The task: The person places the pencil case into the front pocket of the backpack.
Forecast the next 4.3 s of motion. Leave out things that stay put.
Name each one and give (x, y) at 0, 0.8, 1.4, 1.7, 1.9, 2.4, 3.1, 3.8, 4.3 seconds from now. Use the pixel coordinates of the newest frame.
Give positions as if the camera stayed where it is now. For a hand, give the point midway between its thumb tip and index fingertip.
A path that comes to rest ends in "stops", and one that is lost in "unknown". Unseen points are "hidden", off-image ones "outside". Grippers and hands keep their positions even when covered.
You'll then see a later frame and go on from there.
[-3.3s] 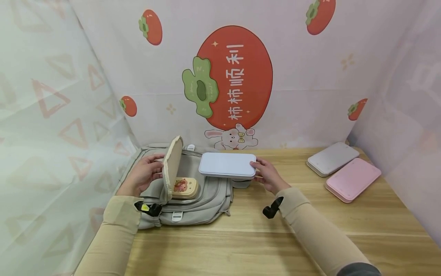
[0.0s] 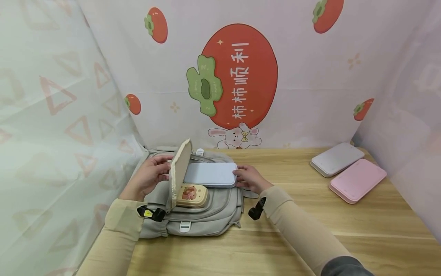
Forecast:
light blue pencil case: (210, 174) (208, 173) (208, 169) (205, 170) (203, 170) (201, 170) (198, 170) stops
right hand: (234, 170) (231, 171) (230, 166) (226, 167) (223, 167) (220, 167) (211, 171) (204, 174) (204, 176)

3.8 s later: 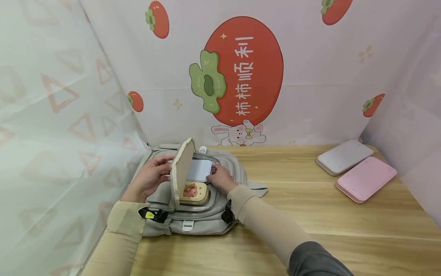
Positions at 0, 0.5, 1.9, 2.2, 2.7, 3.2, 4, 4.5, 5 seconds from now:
right hand: (208, 173) (207, 174) (264, 169) (279, 167) (300, 167) (319, 171) (344, 178) unknown

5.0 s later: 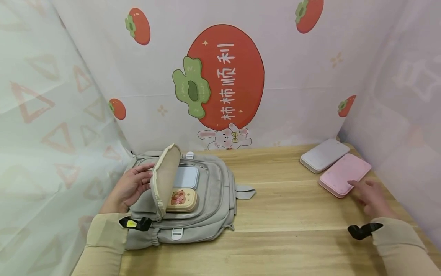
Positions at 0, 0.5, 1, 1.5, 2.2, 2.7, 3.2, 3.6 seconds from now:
right hand: (361, 182) (355, 178) (345, 175) (344, 178) (345, 183) (339, 188) (357, 175) (353, 180)

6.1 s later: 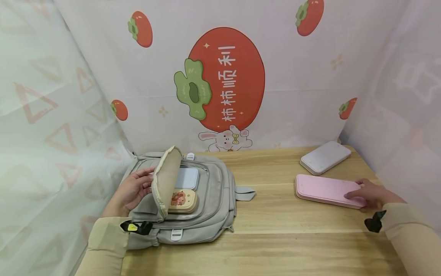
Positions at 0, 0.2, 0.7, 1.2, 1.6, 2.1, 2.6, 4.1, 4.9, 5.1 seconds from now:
pink pencil case: (330, 190) (330, 190) (330, 191) (327, 192) (326, 191) (322, 189) (316, 183) (292, 179) (275, 176) (273, 176)
right hand: (354, 192) (355, 192) (360, 191) (354, 192) (357, 190) (354, 189) (349, 185) (325, 177) (306, 174) (303, 173)

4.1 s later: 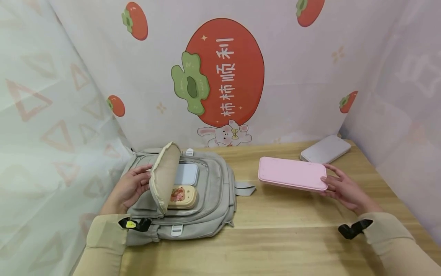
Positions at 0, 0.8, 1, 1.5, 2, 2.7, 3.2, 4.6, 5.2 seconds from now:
pink pencil case: (292, 174) (275, 172) (273, 172) (268, 170) (262, 171) (253, 171) (247, 174) (237, 178) (224, 183)
right hand: (325, 172) (307, 169) (303, 168) (297, 167) (291, 166) (282, 167) (275, 168) (266, 171) (252, 175)

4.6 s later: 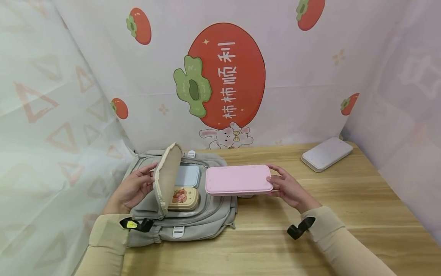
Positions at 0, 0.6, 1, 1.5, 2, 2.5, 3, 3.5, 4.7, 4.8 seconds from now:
pink pencil case: (238, 179) (225, 184) (219, 186) (213, 188) (210, 188) (207, 189) (204, 191) (200, 192) (191, 194) (189, 194)
left hand: (156, 172) (156, 171) (157, 171) (156, 171) (158, 170) (156, 170) (159, 170) (164, 167) (172, 167) (172, 168)
right hand: (267, 173) (253, 176) (247, 178) (241, 179) (238, 180) (235, 181) (233, 185) (227, 187) (204, 190) (203, 190)

